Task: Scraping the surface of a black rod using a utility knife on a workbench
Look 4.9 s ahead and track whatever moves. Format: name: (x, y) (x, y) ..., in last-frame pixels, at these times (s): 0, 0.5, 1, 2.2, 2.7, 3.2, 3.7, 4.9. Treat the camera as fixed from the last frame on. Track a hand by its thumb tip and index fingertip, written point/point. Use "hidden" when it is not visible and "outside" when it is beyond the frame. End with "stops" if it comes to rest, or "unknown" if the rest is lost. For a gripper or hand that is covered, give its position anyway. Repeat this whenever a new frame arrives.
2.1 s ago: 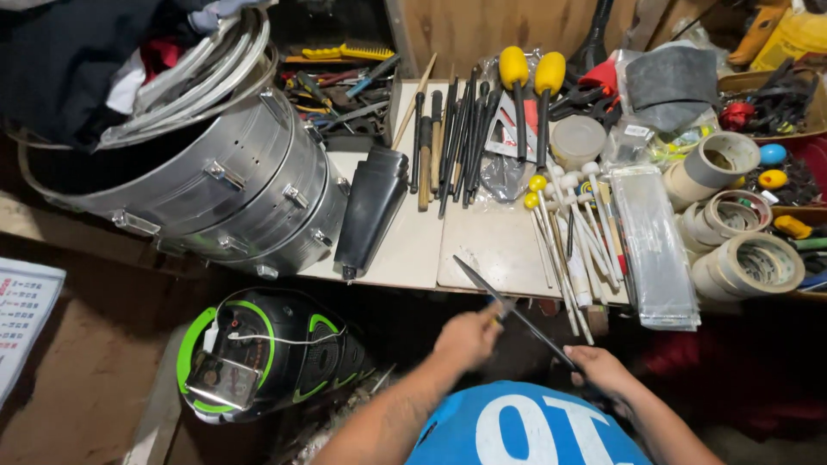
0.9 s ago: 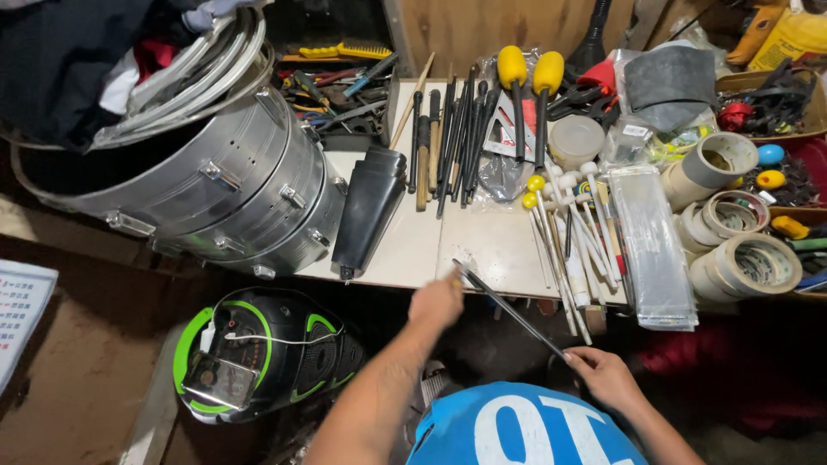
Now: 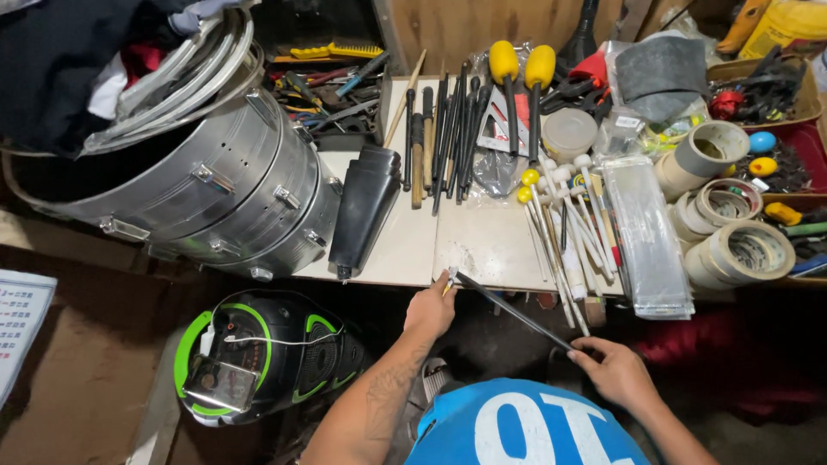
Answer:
black rod: (543, 331) (544, 310) (547, 328) (541, 335) (538, 333) (551, 321) (521, 349) hidden
yellow utility knife: (447, 287) (457, 304) (417, 291) (431, 323) (424, 331) (410, 389) (399, 382) (394, 383)
left hand: (454, 289)/(445, 272) (463, 312)/(459, 281) (419, 310)/(423, 280) (429, 310)/(430, 304) (422, 323)/(421, 311) (412, 384)/(410, 384) (395, 392)/(400, 388) (394, 393)/(395, 392)
right hand: (572, 354)/(573, 350) (577, 350)/(575, 348) (584, 373)/(586, 363) (576, 377)/(579, 371) (573, 375)/(578, 369) (582, 377)/(583, 366) (579, 394)/(575, 376) (561, 365)/(560, 347)

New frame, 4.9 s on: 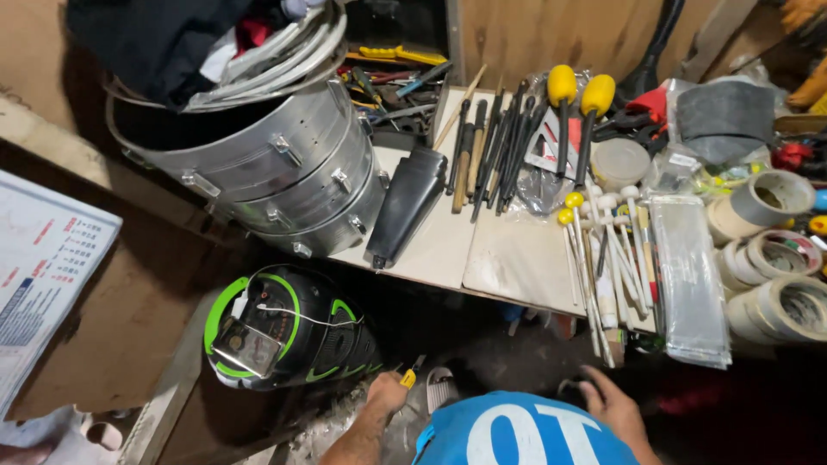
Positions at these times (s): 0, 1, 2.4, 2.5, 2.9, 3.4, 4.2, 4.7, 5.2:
black rod: hidden (554, 307) (558, 342) (559, 347) stops
yellow utility knife: (408, 378) (405, 383) (445, 325) (456, 306) (487, 304) (492, 311) (486, 303) (488, 305) (493, 318)
left hand: (407, 388)/(408, 388) (403, 392)/(403, 388) (443, 337)/(444, 331) (454, 314)/(457, 303) (479, 305)/(486, 292) (485, 312)/(491, 298) (486, 312)/(490, 296) (489, 314)/(497, 303) (486, 319)/(493, 305)
right hand: (583, 388)/(584, 371) (574, 362)/(573, 348) (592, 379)/(590, 369) (593, 383)/(590, 373) (600, 384)/(593, 379) (602, 377)/(592, 371) (589, 388)/(588, 373) (591, 385)/(592, 368) (591, 385)/(591, 367)

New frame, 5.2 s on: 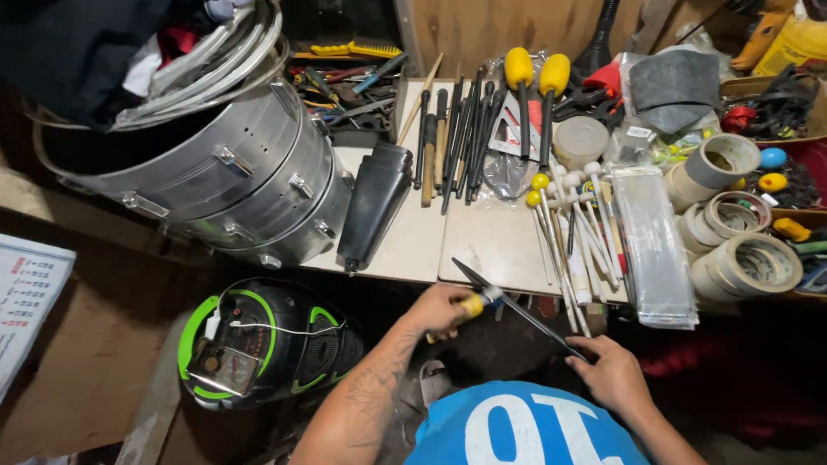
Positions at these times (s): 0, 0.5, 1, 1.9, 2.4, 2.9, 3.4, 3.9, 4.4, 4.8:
yellow utility knife: (470, 306) (453, 295) (438, 285) (445, 285) (448, 289) (455, 294) (456, 293) (453, 289) (452, 288) (447, 281)
left hand: (463, 308)/(470, 293) (447, 296)/(454, 285) (436, 289)/(437, 276) (446, 295)/(446, 283) (449, 296)/(451, 288) (449, 299)/(456, 290) (452, 296)/(456, 287) (448, 290)/(452, 286) (446, 289)/(447, 282) (447, 287)/(446, 281)
right hand: (571, 361)/(570, 343) (571, 360)/(570, 343) (574, 361)/(573, 344) (574, 360)/(573, 350) (576, 358)/(573, 354) (576, 355)/(573, 355) (579, 353)/(573, 360) (579, 353)/(574, 360) (579, 354)/(578, 356) (579, 354)/(579, 354)

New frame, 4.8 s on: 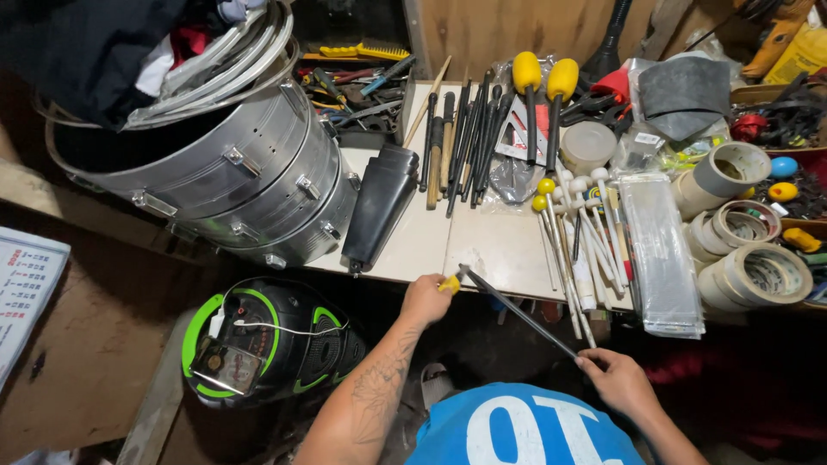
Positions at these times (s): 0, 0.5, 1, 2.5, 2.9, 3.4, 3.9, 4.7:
yellow utility knife: (450, 284) (453, 294) (455, 297) (474, 311) (464, 300) (471, 306) (475, 306) (449, 277)
left hand: (449, 290)/(449, 284) (456, 299)/(456, 291) (453, 302)/(460, 295) (471, 313)/(474, 301) (468, 310)/(470, 294) (472, 315)/(475, 300) (474, 314)/(478, 300) (450, 285)/(444, 275)
right hand: (580, 360)/(580, 360) (578, 358)/(578, 361) (572, 365)/(570, 358) (572, 363)/(568, 368) (571, 366)/(571, 374) (572, 361)/(574, 384) (574, 362)/(565, 381) (579, 365)/(571, 384)

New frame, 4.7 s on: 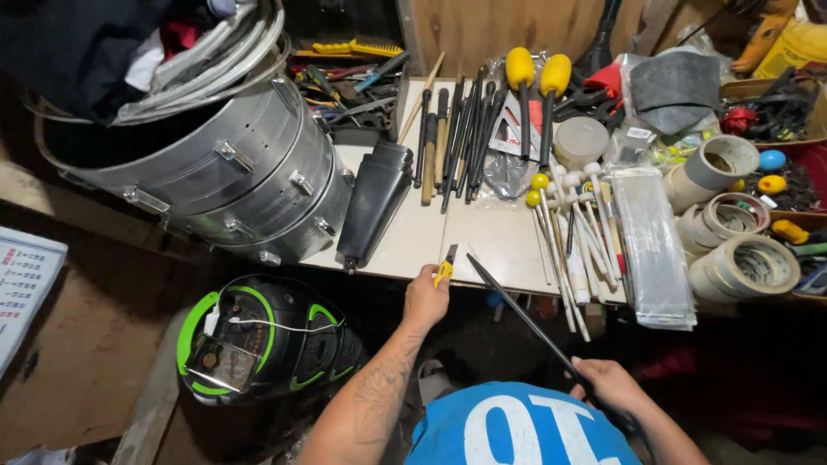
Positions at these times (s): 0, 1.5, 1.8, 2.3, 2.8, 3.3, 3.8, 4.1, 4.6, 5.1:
yellow utility knife: (445, 271) (457, 278) (469, 286) (461, 285) (466, 281) (450, 277) (462, 287) (460, 283) (470, 294) (473, 299)
left hand: (446, 278)/(440, 269) (461, 292)/(463, 276) (462, 298)/(467, 279) (459, 302)/(464, 285) (461, 302)/(473, 284) (453, 296)/(456, 280) (457, 301)/(461, 280) (457, 302)/(462, 281) (459, 305)/(465, 293) (465, 309)/(468, 289)
right hand: (574, 357)/(566, 376) (573, 359)/(572, 362) (571, 357)/(571, 361) (569, 356)/(568, 361) (565, 352)/(566, 352) (569, 351)/(565, 361) (569, 353)/(573, 347) stops

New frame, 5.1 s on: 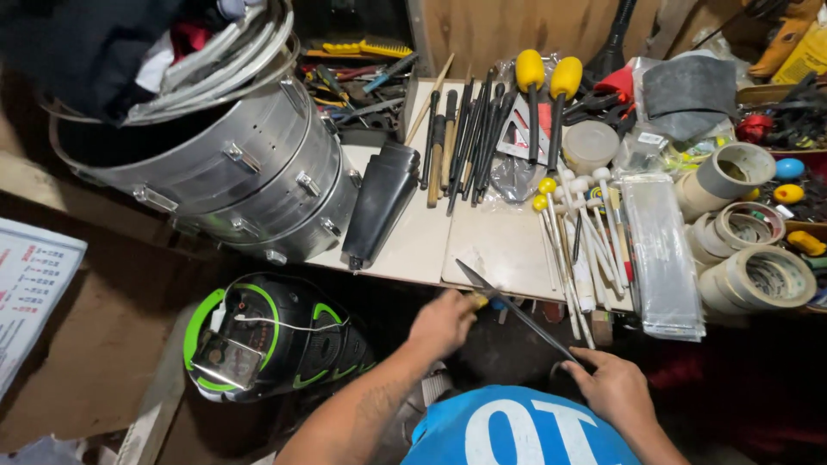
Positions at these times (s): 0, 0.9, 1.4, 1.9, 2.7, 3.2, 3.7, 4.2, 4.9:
yellow utility knife: (476, 302) (474, 302) (463, 294) (458, 294) (467, 296) (469, 298) (455, 286) (451, 283) (474, 300)
left hand: (467, 312)/(472, 292) (466, 308)/(467, 295) (462, 309)/(462, 291) (462, 303)/(462, 286) (461, 304)/(463, 289) (464, 304)/(465, 288) (459, 300)/(458, 284) (455, 295)/(454, 283) (465, 309)/(468, 292)

